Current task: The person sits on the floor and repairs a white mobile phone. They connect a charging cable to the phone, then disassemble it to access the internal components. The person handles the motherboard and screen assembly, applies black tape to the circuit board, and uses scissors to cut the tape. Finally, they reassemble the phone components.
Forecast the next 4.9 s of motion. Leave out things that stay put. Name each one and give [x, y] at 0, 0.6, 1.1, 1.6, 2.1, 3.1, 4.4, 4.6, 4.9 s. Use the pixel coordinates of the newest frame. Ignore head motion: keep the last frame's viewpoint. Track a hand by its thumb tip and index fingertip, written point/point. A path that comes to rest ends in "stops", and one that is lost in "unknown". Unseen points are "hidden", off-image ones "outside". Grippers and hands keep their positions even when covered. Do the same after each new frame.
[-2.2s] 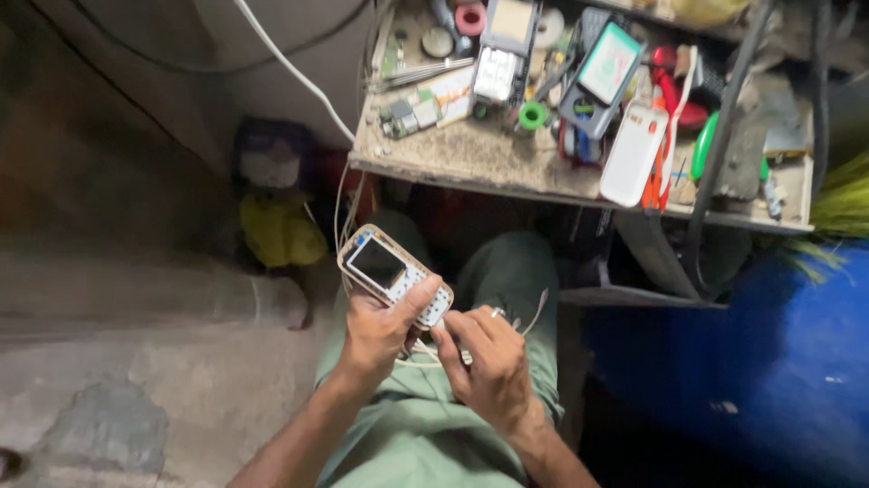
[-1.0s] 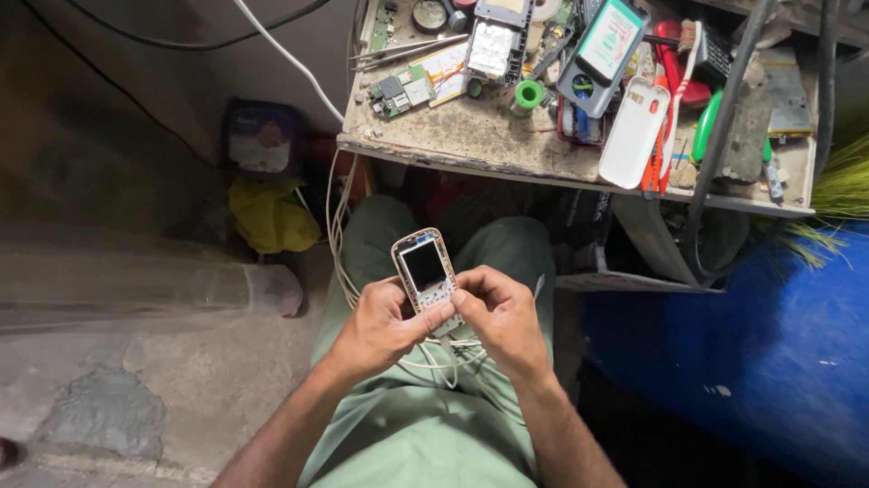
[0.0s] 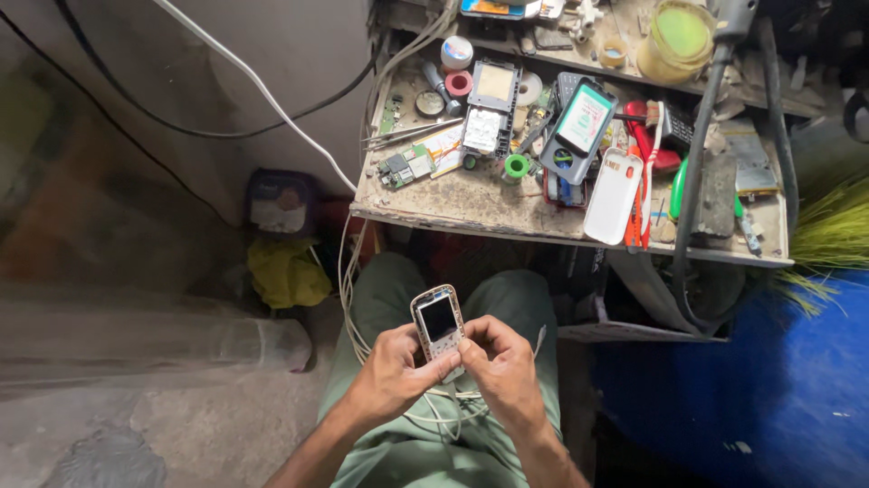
white keypad phone: [440, 332] [438, 331] [439, 330] [439, 330] [438, 328] [410, 311] [399, 327] [318, 300] [287, 299]
white charging cable: [429, 418] [429, 418] [429, 418] [429, 418] [429, 418] [414, 403] [427, 411] [416, 393] [418, 397]
left hand: [454, 357]/[448, 355] [452, 355]/[448, 353] [453, 357]/[451, 351] [451, 357]/[447, 355] [452, 355]/[450, 353] [432, 332]/[435, 344] [424, 346]/[426, 355] [354, 315]/[347, 319] [324, 309]/[323, 318]
right hand: [460, 343]/[457, 342] [459, 341]/[455, 339] [459, 342]/[457, 339] [457, 341]/[455, 340] [459, 340]/[456, 339] [453, 379]/[450, 368] [443, 386]/[450, 381] [452, 393]/[458, 390] [506, 395]/[510, 398]

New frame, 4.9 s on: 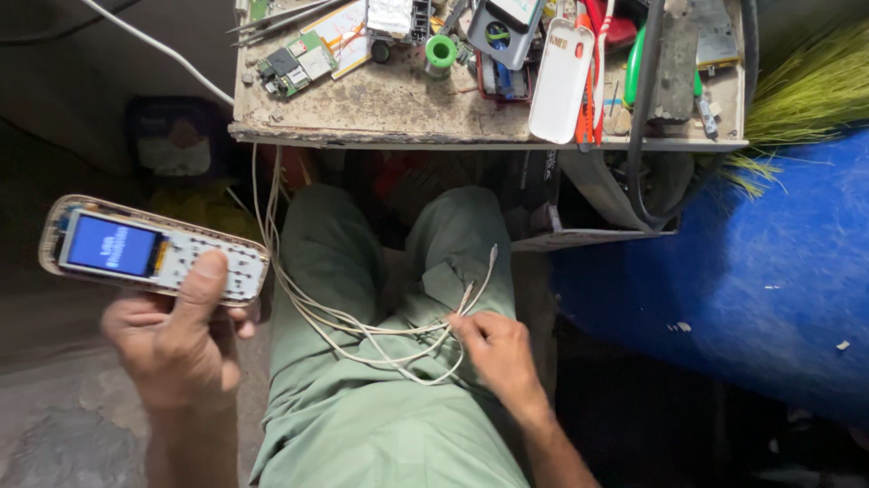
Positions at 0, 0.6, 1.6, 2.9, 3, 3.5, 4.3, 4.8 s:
white keypad phone: [156, 252] [276, 252] [335, 257] [344, 254] [345, 254] stops
white charging cable: [364, 333] [382, 333] [378, 356] [372, 364] [373, 364] [373, 370] [364, 368] [364, 368]
left hand: [213, 257]/[215, 269] [310, 264]/[315, 266] [348, 261]/[357, 267] [368, 273]/[373, 279] [369, 272]/[374, 278] [371, 273]/[375, 283] [375, 269]/[379, 282] [377, 278]/[381, 278]
right hand: [458, 316]/[463, 319] [490, 262]/[483, 256] [400, 306]/[391, 299] [394, 310]/[389, 306] [391, 312]/[387, 309] [389, 308]/[383, 308] [423, 293]/[413, 283] [434, 291]/[424, 280]

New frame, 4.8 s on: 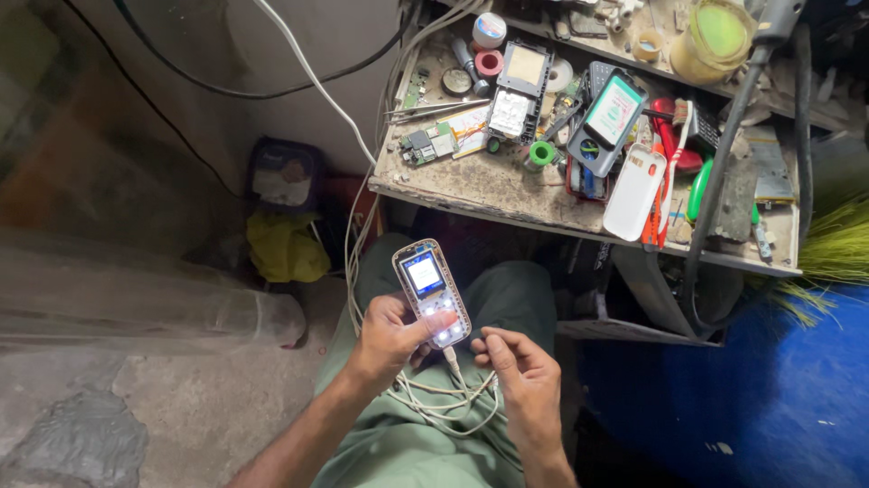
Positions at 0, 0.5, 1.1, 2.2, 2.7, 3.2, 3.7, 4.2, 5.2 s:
white keypad phone: [430, 294] [436, 298] [459, 302] [497, 295] [495, 291] [540, 291] [562, 268] [575, 253] [514, 210]
green circuit board with screen: [443, 140] [443, 140] [443, 140] [443, 140] [443, 140] [443, 140] [443, 140] [459, 127] [444, 125]
left hand: [451, 318]/[451, 319] [452, 324]/[453, 327] [465, 330]/[466, 335] [477, 318]/[482, 316] [484, 315]/[487, 316] [477, 271]/[471, 245] [474, 161]/[462, 111] [451, 157]/[433, 124] [433, 143]/[422, 105]
right hand: [492, 342]/[484, 331] [500, 340]/[491, 329] [498, 329]/[486, 317] [514, 340]/[502, 329] [516, 343]/[502, 329] [537, 339]/[522, 331] [553, 316]/[538, 307] [563, 302]/[550, 293] [513, 251]/[500, 250]

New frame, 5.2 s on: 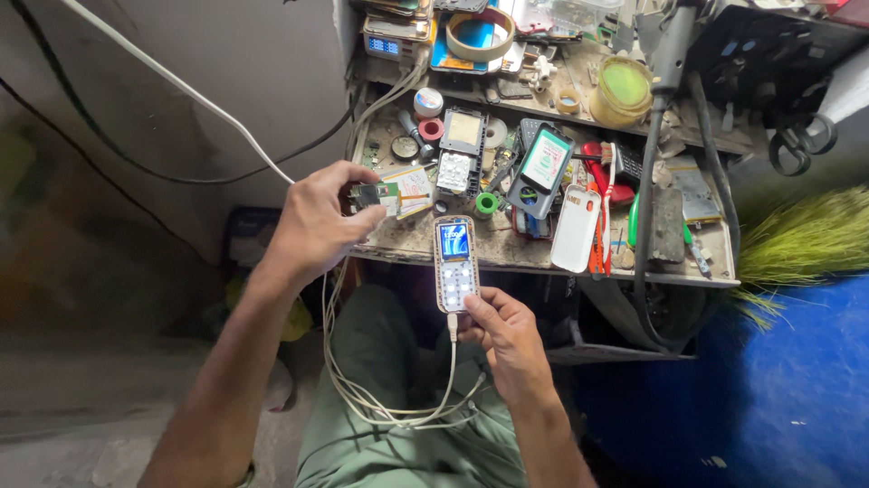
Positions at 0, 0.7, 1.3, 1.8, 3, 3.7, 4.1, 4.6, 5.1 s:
white keypad phone: [456, 264] [417, 238] [406, 226] stops
green circuit board with screen: [388, 195] [335, 183] [335, 319] [366, 333] [444, 406] [440, 393] [436, 386] [428, 407] [431, 421]
left hand: [381, 211]/[368, 179] [321, 181]/[314, 146] [331, 329]/[327, 291] [346, 353]/[344, 317] [432, 415]/[442, 399] [430, 423]/[432, 368] [410, 417]/[416, 379] [413, 377]/[434, 400] [415, 400]/[452, 403]
right hand: [470, 298]/[459, 298] [434, 270]/[425, 275] [440, 269]/[427, 278] [410, 275]/[399, 282] [450, 430]/[455, 390] [435, 416]/[453, 369] [440, 404]/[447, 362] [441, 425]/[424, 367] [454, 439]/[419, 382]

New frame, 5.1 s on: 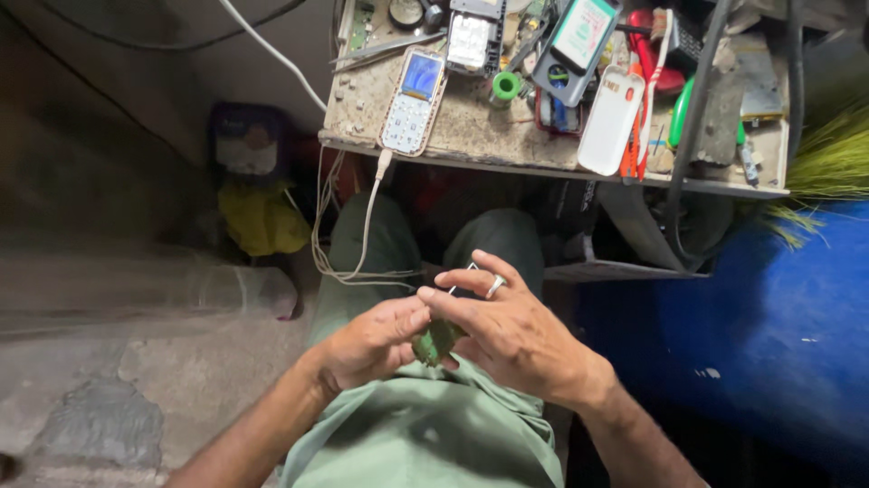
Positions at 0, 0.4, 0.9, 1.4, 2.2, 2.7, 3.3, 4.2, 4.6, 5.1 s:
green circuit board with screen: [440, 332] [454, 331] [425, 328] [401, 325] [413, 321] [423, 280] [430, 291] [426, 292] [419, 300] [415, 308]
white keypad membrane: [470, 41] [470, 41] [470, 41] [467, 38] [471, 52] [514, 236] [460, 328] [450, 331] [443, 334] [438, 332]
left hand: [419, 309]/[458, 313] [427, 357]/[465, 324] [404, 353]/[432, 306] [381, 348]/[411, 301] [393, 344]/[420, 301] [404, 304]/[429, 272] [419, 316]/[439, 284] [415, 319]/[434, 286] [419, 328]/[435, 294] [428, 346]/[436, 308]
right hand: [460, 349]/[425, 291] [461, 366]/[422, 336] [497, 160]/[505, 127] [478, 70]/[470, 34] [471, 66]/[476, 31] [530, 240]/[521, 231] [472, 327]/[477, 310] [470, 335]/[467, 322] [462, 334]/[460, 318] [455, 330]/[455, 320]

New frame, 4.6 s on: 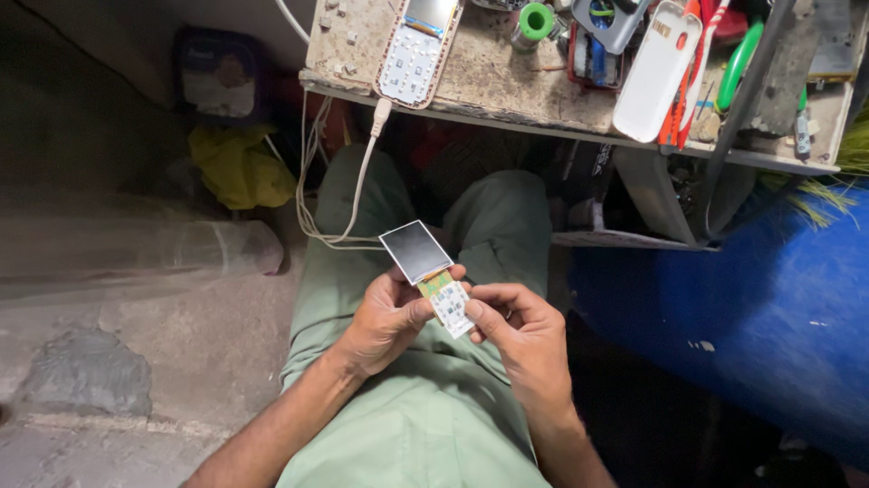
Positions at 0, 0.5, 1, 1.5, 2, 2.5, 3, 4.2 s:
green circuit board with screen: [426, 271] [421, 279] [416, 284] [410, 288] [400, 286] [415, 281] [418, 292] [421, 302]
white keypad membrane: [452, 309] [447, 307] [443, 313] [441, 314] [437, 306] [439, 311] [432, 325] [431, 335]
left hand: [426, 303]/[444, 264] [434, 321]/[443, 279] [427, 332]/[442, 287] [427, 334]/[436, 285] [422, 330]/[426, 278] [416, 313]/[423, 310] [413, 322]/[420, 323] [417, 334]/[422, 335]
right hand: [472, 309]/[469, 291] [465, 305]/[465, 293] [462, 307]/[464, 294] [464, 303]/[469, 291] [454, 316]/[444, 305] [447, 328]/[443, 313] [445, 326]/[434, 317] [445, 336]/[438, 327]

